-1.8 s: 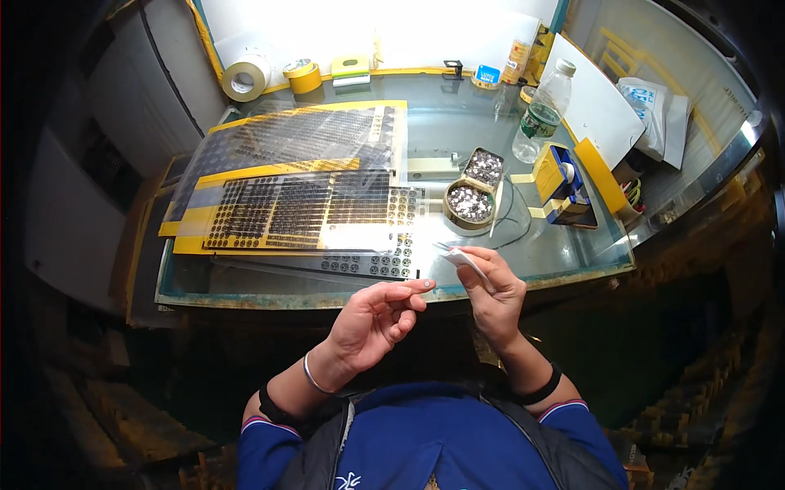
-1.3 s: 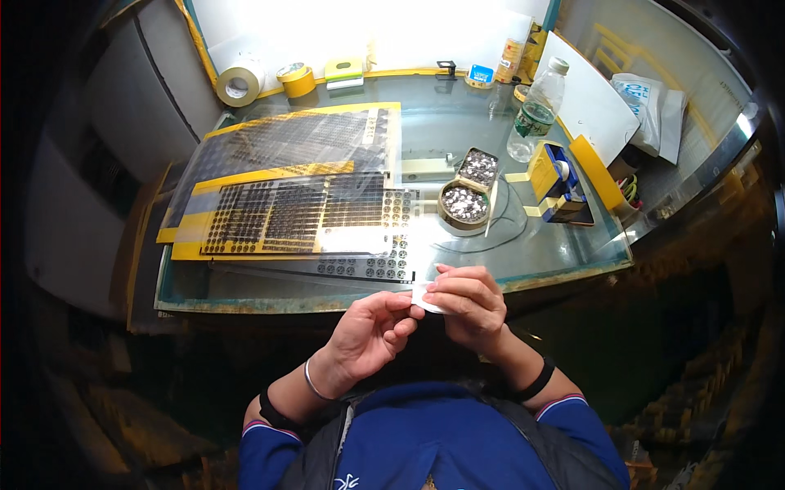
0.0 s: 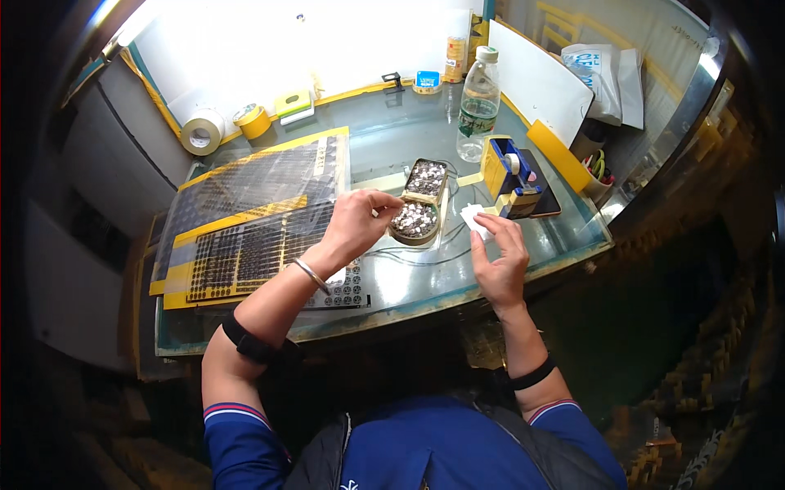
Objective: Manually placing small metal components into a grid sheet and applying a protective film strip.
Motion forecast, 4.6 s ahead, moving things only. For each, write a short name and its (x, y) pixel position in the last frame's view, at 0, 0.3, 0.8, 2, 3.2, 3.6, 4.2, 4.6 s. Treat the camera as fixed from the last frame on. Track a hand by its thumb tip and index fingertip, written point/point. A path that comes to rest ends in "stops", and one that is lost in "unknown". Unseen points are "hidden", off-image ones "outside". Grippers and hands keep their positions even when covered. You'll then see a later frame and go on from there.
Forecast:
white-handled craft knife: (444, 211) (444, 211) (444, 211) (441, 215) (363, 288) (431, 324) (423, 342) (420, 350)
stack of black-patterned film sheets: (270, 255) (270, 255) (269, 270) (305, 227) (305, 236) stops
left hand: (396, 209)/(398, 202) (405, 216)/(402, 209) (349, 337)/(365, 301) (273, 318)/(288, 304) (362, 346)/(358, 319) (365, 347)/(362, 319) (362, 341)/(363, 320) (360, 342)/(363, 322)
right hand: (476, 234)/(478, 218) (478, 234)/(478, 220) (480, 234)/(477, 222) (430, 242)/(417, 229) (371, 275)/(372, 255) (392, 316)/(385, 310) (393, 327)/(384, 322) (391, 330)/(383, 325)

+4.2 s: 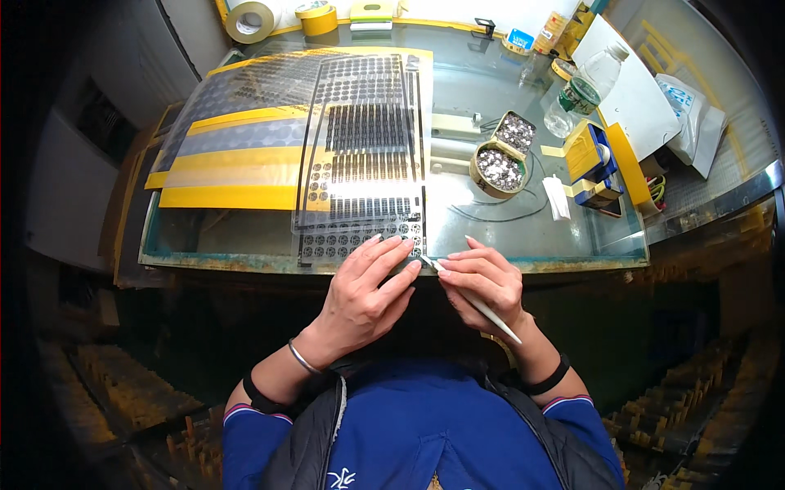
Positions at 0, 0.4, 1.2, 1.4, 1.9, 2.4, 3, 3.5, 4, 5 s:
white-handled craft knife: (478, 305) (472, 313) (462, 273) (462, 273) (462, 273) (459, 269) (474, 255) (617, 303) (629, 300) (562, 244)
left hand: (406, 288)/(418, 264) (403, 288)/(417, 267) (414, 253)/(411, 247) (415, 252)/(413, 245) (412, 243)/(413, 231) (414, 277)/(415, 257) (417, 271)/(415, 260) (422, 251)/(420, 245) (407, 245)/(406, 237) (485, 152)/(484, 141)
right hand: (446, 280)/(444, 273) (441, 283)/(440, 276) (428, 263)/(436, 234) (427, 265)/(436, 236) (425, 262)/(435, 241) (429, 253)/(435, 246) (453, 231)/(466, 236) (608, 268)/(614, 272) (628, 284)/(631, 288) (507, 214)/(516, 207)

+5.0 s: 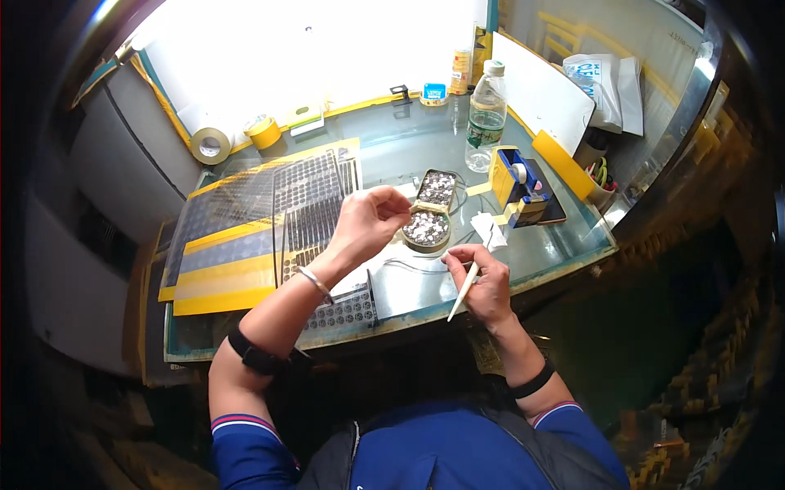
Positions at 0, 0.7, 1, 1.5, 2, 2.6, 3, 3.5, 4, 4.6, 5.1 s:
folded white tissue: (488, 230) (488, 230) (488, 230) (483, 225) (491, 292) (411, 297) (398, 321) (472, 240) stops
white-handled craft knife: (470, 277) (466, 277) (472, 277) (464, 269) (464, 269) (464, 269) (464, 269) (464, 269) (464, 269) (468, 273) (425, 297)
stack of black-patterned film sheets: (316, 233) (316, 233) (316, 233) (316, 233) (316, 233) (316, 233) (316, 233) (316, 233) (316, 233) (316, 233) (328, 249)
left hand: (408, 217)/(406, 208) (419, 213)/(422, 200) (412, 215)/(414, 205) (369, 319)/(382, 323) (373, 332)/(381, 322) (388, 317)/(387, 296) (385, 326)/(384, 300) (392, 323)/(394, 301) (406, 267)/(403, 259) (415, 219)/(417, 211) (375, 332)/(365, 311)
right hand: (446, 262)/(451, 254) (445, 263)/(450, 256) (446, 260)/(457, 241) (469, 238)/(481, 209) (494, 309)/(492, 283) (419, 312)/(409, 292) (417, 323)/(399, 316) (469, 257)/(469, 233) (508, 260)/(519, 238) (494, 269)/(494, 261) (444, 300)/(440, 271)

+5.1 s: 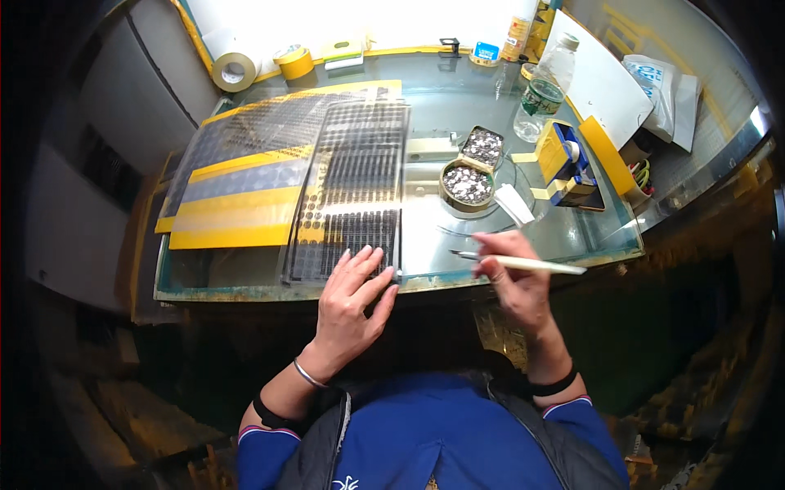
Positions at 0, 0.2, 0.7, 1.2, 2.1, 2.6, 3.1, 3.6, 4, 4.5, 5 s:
white-handled craft knife: (521, 262) (460, 300) (446, 308) (445, 313) (436, 291) (437, 289) (442, 286) (428, 283) (437, 277) (604, 292) (620, 286)
left hand: (392, 289)/(385, 265) (387, 294)/(388, 279) (399, 294)/(398, 272) (403, 299)/(400, 275) (400, 270)/(398, 263) (402, 262)/(401, 257) (404, 295)/(402, 275) (409, 293)/(405, 278) (410, 287)/(407, 277) (410, 269)/(405, 264) (405, 266)/(399, 258)
right hand: (478, 266)/(479, 233) (431, 296)/(428, 268) (434, 297)/(429, 288) (432, 297)/(427, 289) (418, 267)/(416, 241) (415, 275)/(418, 247) (415, 272)/(416, 258) (419, 266)/(425, 262) (427, 258)/(434, 257) (598, 261)/(607, 264) (622, 270)/(627, 271)

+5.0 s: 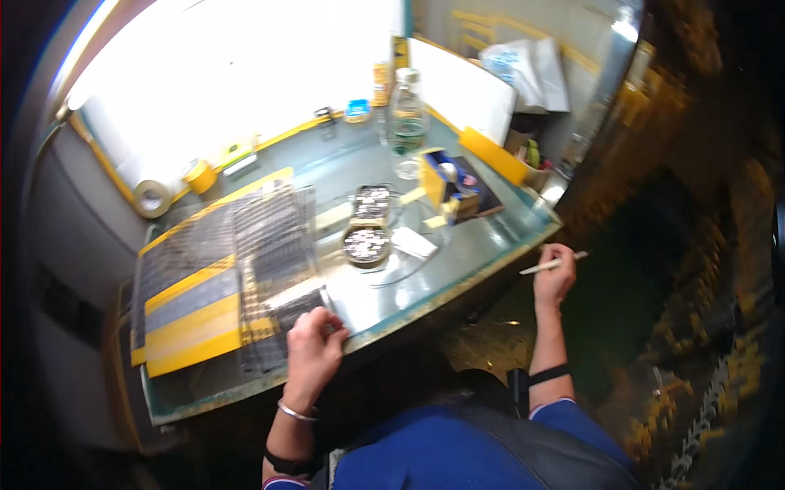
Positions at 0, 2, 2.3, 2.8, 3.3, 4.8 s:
white-handled craft knife: (549, 263) (452, 274) (440, 248) (457, 229) stops
stack of black-patterned film sheets: (276, 272) (276, 272) (276, 272) (288, 283) (288, 285) (220, 245)
left hand: (343, 332)/(335, 328) (289, 296)/(259, 278) (279, 351)/(234, 334) (267, 353)/(237, 334) (274, 358)/(244, 342) (236, 294)/(231, 279)
right hand: (549, 247)/(554, 246) (432, 247)/(439, 233) (447, 249)/(431, 223) (441, 246)/(436, 236) (356, 300)/(348, 285) (361, 295)/(356, 290)

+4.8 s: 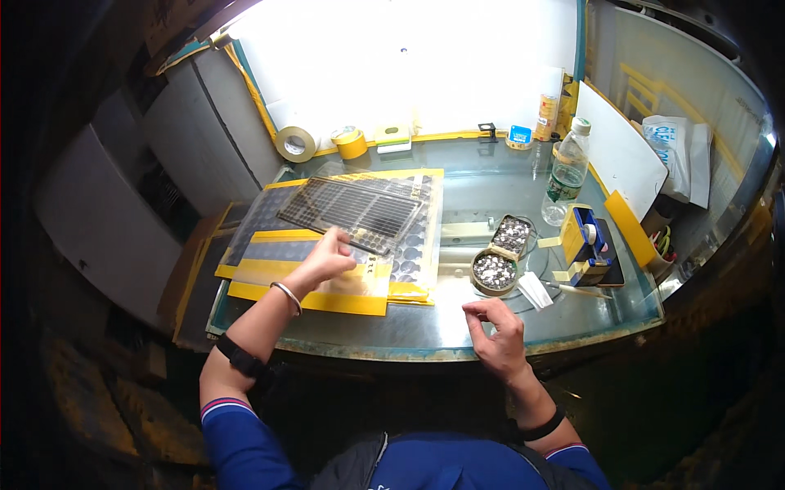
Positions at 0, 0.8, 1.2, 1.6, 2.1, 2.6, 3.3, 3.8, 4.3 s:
stack of black-patterned film sheets: (353, 213) (343, 202) (380, 273) (377, 286) (386, 287) (505, 245) (439, 366) (422, 361) (416, 347)
narrow yellow-edged plastic sleeve: (313, 273) (313, 273) (313, 273) (313, 273) (313, 273) (313, 273) (277, 285) (273, 286) (270, 277)
left hand: (351, 261)/(352, 246) (360, 221)/(377, 209) (383, 323)/(394, 306) (394, 372)/(393, 338) (304, 277)/(296, 257) (353, 275)/(350, 254) (318, 345)/(313, 345) (305, 337)/(299, 340) (301, 334)/(299, 330)
right hand: (469, 314)/(467, 307) (470, 314)/(467, 309) (448, 299)/(427, 299) (433, 309)/(432, 282) (481, 317)/(478, 289) (584, 309)/(584, 287) (567, 384)/(558, 358) (541, 376)/(530, 354) (523, 376)/(519, 353)

